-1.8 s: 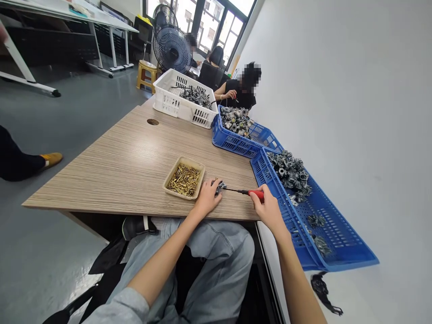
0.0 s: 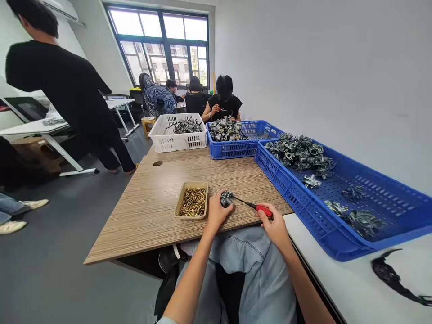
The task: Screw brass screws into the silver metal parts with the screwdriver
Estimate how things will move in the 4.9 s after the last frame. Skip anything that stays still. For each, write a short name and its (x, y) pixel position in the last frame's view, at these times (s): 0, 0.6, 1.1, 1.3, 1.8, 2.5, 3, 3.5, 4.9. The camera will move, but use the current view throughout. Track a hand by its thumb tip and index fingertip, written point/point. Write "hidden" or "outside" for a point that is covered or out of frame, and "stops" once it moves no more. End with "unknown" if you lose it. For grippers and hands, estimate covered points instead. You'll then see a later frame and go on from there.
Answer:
left hand: (231, 204)/(227, 191) (231, 205)/(228, 192) (232, 205)/(229, 192) (232, 206)/(227, 189) (228, 196)/(225, 197) (230, 204)/(226, 190) stops

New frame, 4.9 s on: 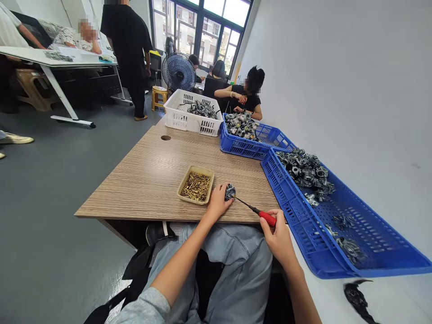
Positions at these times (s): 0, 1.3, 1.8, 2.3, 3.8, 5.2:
red-handled screwdriver: (257, 212) (256, 210) (256, 210) (255, 209) (259, 212) (256, 203)
right hand: (261, 218)/(266, 215) (260, 214)/(262, 213) (261, 218)/(259, 213) (263, 219)/(257, 211) (269, 208)/(260, 216) (260, 207)/(262, 208)

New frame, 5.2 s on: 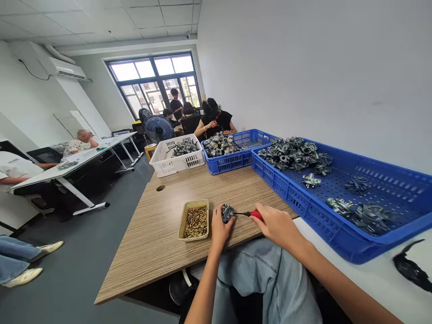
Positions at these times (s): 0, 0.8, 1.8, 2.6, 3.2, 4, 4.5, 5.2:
silver metal part: (227, 212) (225, 212) (228, 212) (229, 214) (228, 215) (227, 215) (227, 213) (232, 191)
left hand: (231, 216)/(225, 204) (231, 211)/(221, 204) (232, 213)/(225, 207) (220, 210)/(223, 208) (220, 217)/(219, 207) stops
right hand: (254, 216)/(257, 216) (258, 215)/(259, 213) (254, 210)/(255, 208) (232, 203)/(229, 205) (228, 210)/(228, 211) (227, 212)/(225, 210) (228, 207)/(227, 208) (233, 188)/(236, 185)

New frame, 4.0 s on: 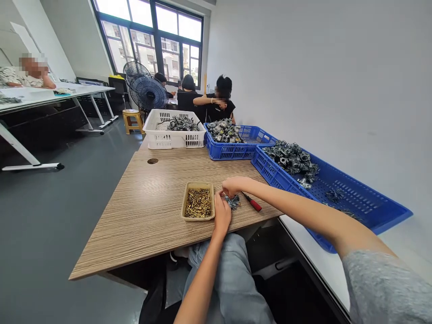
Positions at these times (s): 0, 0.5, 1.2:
silver metal part: (232, 201) (232, 199) (238, 179)
right hand: (233, 198)/(229, 196) (234, 193)/(232, 195) (240, 177)/(242, 175)

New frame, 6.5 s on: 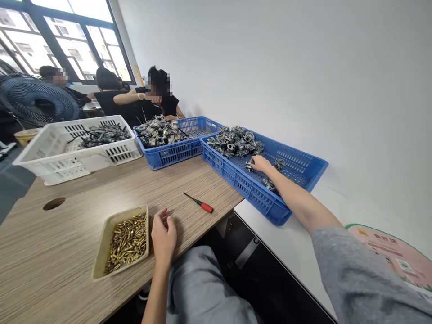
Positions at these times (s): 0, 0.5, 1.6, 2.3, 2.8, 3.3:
silver metal part: (249, 166) (250, 163) (245, 162) (243, 158) (198, 161) (163, 222)
right hand: (248, 163)/(250, 160) (250, 165)/(252, 161) (245, 165)/(247, 159) (246, 162)/(245, 156) (216, 161)/(212, 155) (187, 214)/(182, 211)

